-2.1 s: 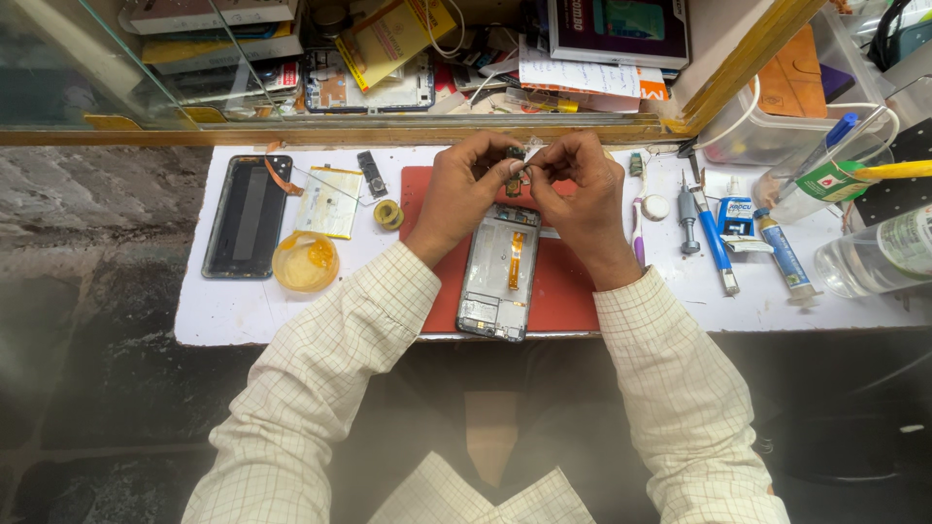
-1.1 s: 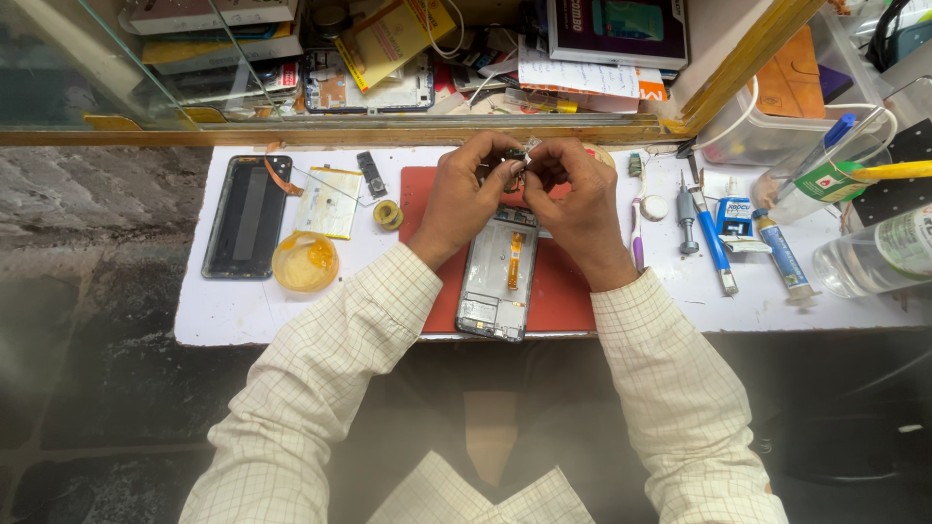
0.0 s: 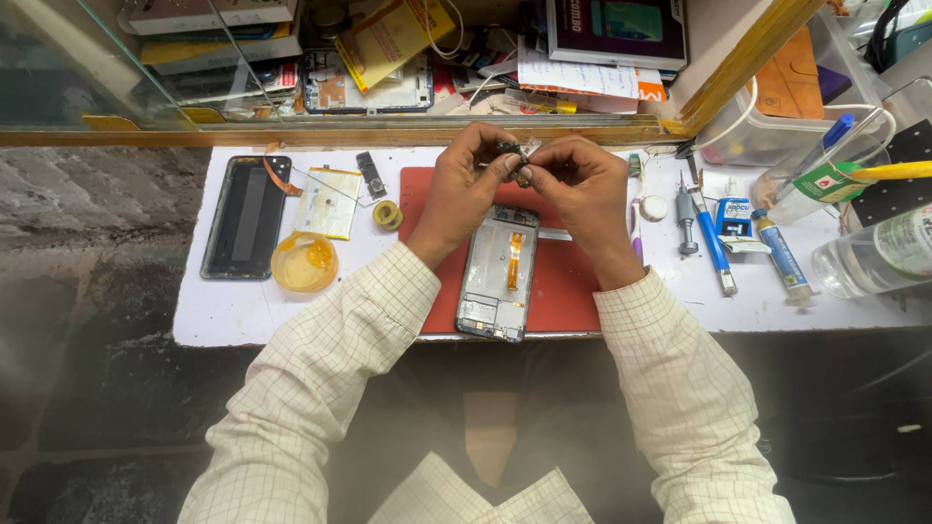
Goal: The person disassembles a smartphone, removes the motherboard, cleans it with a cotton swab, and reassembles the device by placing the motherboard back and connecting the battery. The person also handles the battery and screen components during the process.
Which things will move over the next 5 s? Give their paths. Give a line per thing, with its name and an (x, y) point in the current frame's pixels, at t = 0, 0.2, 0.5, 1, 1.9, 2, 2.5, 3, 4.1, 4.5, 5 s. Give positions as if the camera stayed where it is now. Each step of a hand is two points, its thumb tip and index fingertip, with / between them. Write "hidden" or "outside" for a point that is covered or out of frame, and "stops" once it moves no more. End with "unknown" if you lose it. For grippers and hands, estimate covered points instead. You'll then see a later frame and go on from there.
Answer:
right hand: (526, 170)/(532, 160) (529, 170)/(536, 160) (531, 167)/(542, 157) (534, 169)/(540, 162) (527, 172)/(529, 162) (526, 172)/(529, 163) (523, 173)/(528, 161) (523, 174)/(523, 165) (523, 169)/(527, 161) (534, 168)/(535, 148) (548, 153)/(540, 143)

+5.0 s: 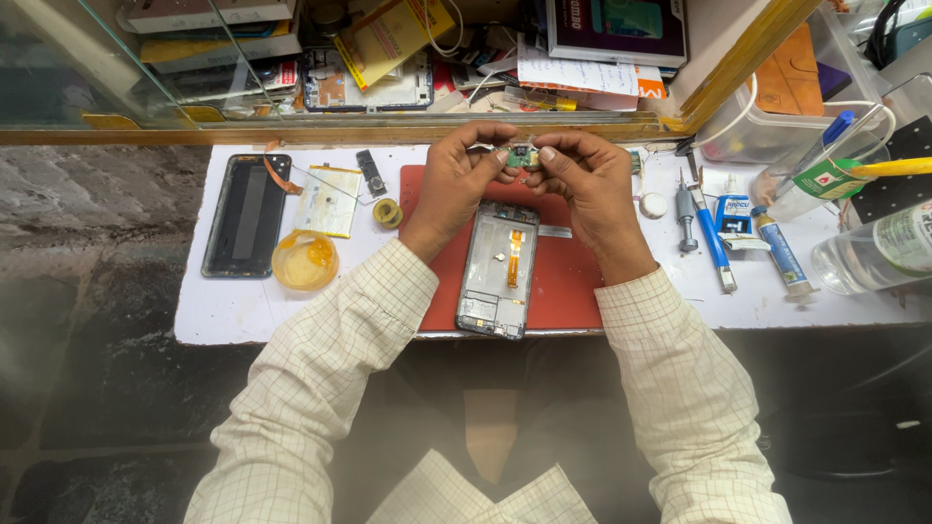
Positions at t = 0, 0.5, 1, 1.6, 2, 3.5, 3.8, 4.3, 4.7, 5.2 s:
small green circuit board: (520, 156) (524, 157) (496, 125) (497, 126) (505, 133) (516, 135) (513, 136) (543, 173) (547, 211) (552, 204)
tiny silver phone component: (498, 258) (498, 258) (498, 258) (496, 254) (521, 193) hidden hidden hidden hidden hidden
left hand: (504, 152)/(513, 130) (510, 157)/(511, 143) (473, 132)/(472, 122) (474, 129)/(474, 121) (483, 135)/(483, 125) (494, 139)/(494, 129) (490, 138)/(491, 127) (518, 170)/(520, 157) (532, 195)/(536, 186) (505, 185)/(496, 183)
right hand: (548, 150)/(540, 140) (549, 151)/(544, 140) (520, 192)/(523, 190) (498, 250)/(499, 244) (530, 192)/(522, 182) (608, 165)/(609, 152) (743, 181)/(744, 170) (610, 192)/(618, 169) (548, 225)/(557, 197) (559, 223)/(569, 195)

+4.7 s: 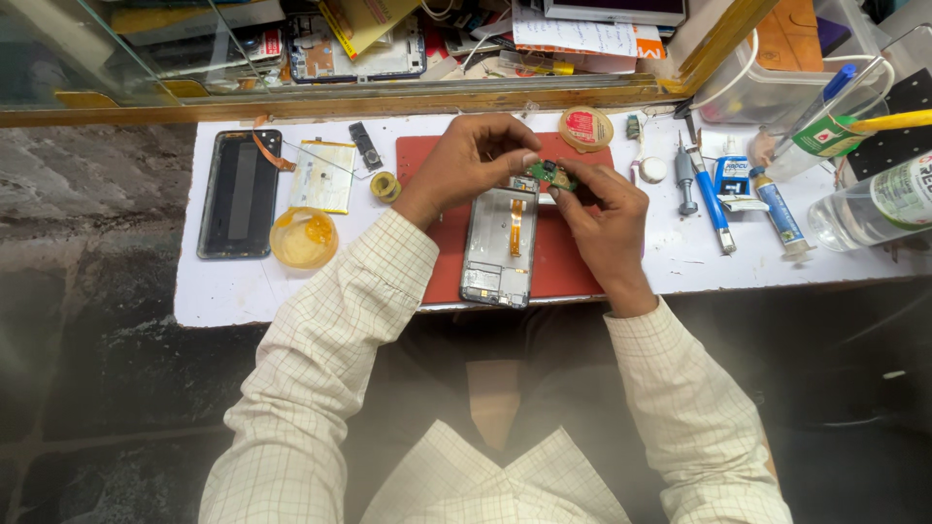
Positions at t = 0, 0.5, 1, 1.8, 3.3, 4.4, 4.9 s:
small green circuit board: (550, 175) (552, 164) (557, 172) (534, 181) (541, 487) (538, 477) (547, 479)
opened grey phone frame: (499, 243) (499, 243) (511, 248) (509, 237) outside outside outside
left hand: (534, 158)/(538, 149) (506, 148)/(497, 146) (532, 217)/(473, 190) (494, 197)/(472, 182) (524, 515)/(526, 481) (523, 492)/(533, 485) (529, 497)/(542, 487)
right hand: (552, 190)/(560, 160) (562, 187)/(572, 157) (563, 196)/(574, 164) (548, 208)/(550, 181) outside/(570, 498) (565, 499)/(566, 480) (574, 504)/(573, 482)

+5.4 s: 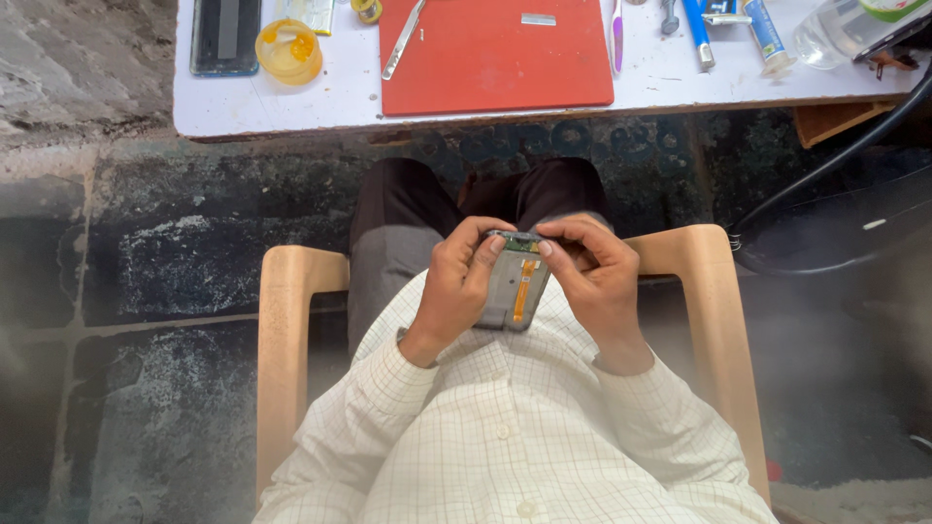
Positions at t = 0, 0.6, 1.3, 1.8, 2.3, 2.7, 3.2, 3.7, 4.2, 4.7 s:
small green circuit board: (520, 243) (527, 249) (531, 167) (535, 41) outside outside outside stops
opened grey phone frame: (511, 282) (523, 261) (519, 227) (508, 87) outside outside outside stops
loose orange flex cable: outside outside outside outside outside outside outside outside outside (480, 27)
small flat silver metal strip: (539, 19) (539, 19) (539, 19) (539, 19) (539, 19) outside outside outside outside outside
left hand: (501, 236)/(512, 233) (517, 249)/(527, 232) (481, 158)/(514, 164) (502, 119)/(501, 95) (445, 47)/(463, 38) outside outside outside outside outside
right hand: (539, 243)/(540, 229) (524, 251)/(539, 235) (551, 184)/(552, 167) (555, 77)/(552, 74) (571, 11)/(572, 6) outside outside outside outside outside

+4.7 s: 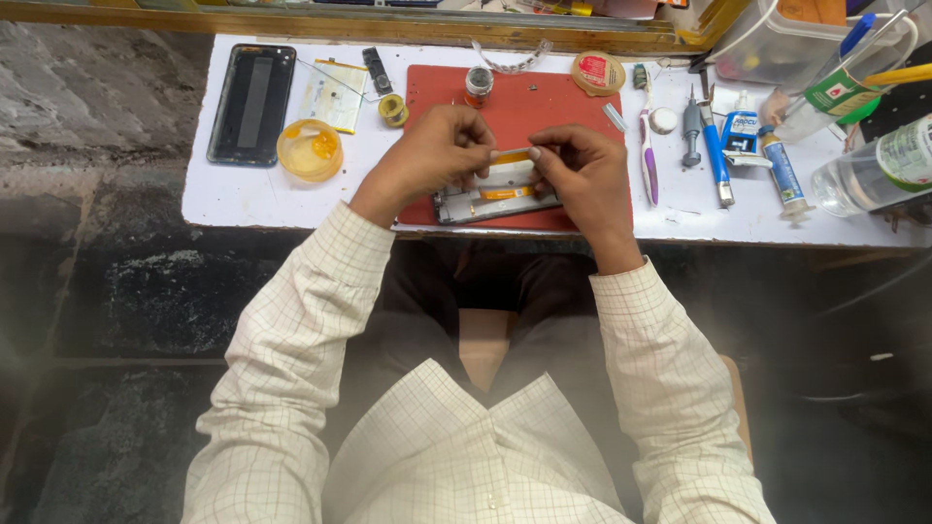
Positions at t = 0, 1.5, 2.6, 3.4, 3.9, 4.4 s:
loose orange flex cable: (511, 156) (523, 134) (512, 171) (527, 169) stops
left hand: (488, 153)/(486, 153) (480, 115)/(484, 97) (462, 184)/(468, 164) (523, 196)/(535, 164) (550, 228)/(536, 166) (545, 220)/(541, 167)
right hand: (534, 149)/(532, 141) (567, 148)/(565, 131) (551, 159)/(545, 142) (584, 156)/(577, 143) (571, 182)/(565, 163) (572, 175)/(569, 161)

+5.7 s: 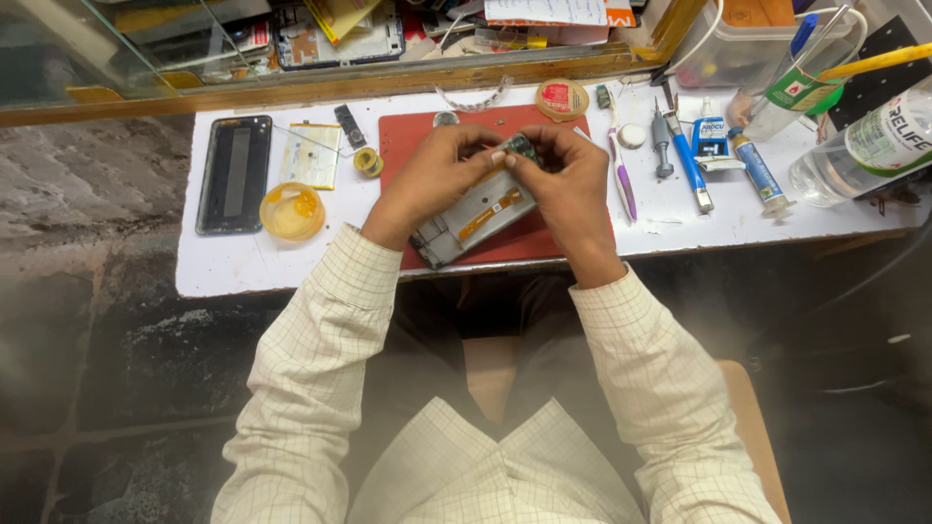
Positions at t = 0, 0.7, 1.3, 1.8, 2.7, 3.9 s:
small green circuit board: (521, 148) (509, 53) (485, 57) (502, 59) (497, 69) (491, 72)
opened grey phone frame: (476, 208) (489, 120) (466, 123) (477, 127) (473, 131) (470, 133)
loose orange flex cable: (498, 160) (495, 100) (489, 107) (492, 114) (485, 133) (488, 122)
left hand: (505, 154)/(507, 143) (494, 99)/(497, 100) (494, 105)/(483, 81) (497, 108)/(492, 88) (491, 105)/(492, 96) (491, 109)/(489, 81)
right hand: (509, 159)/(517, 139) (511, 93)/(502, 54) (509, 89)/(506, 67) (514, 90)/(517, 77) (501, 102)/(507, 93) (497, 103)/(497, 91)

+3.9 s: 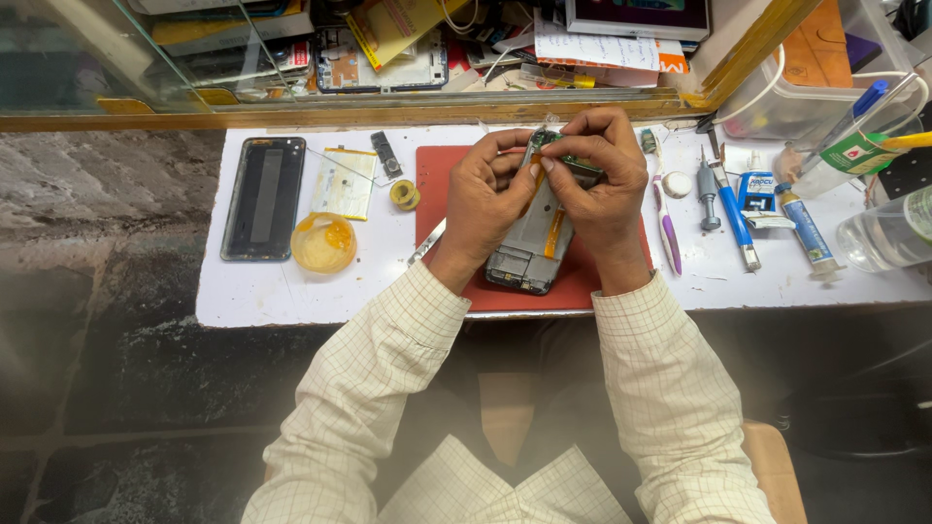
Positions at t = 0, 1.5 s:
left hand: (539, 165)/(538, 135) (521, 152)/(526, 147)

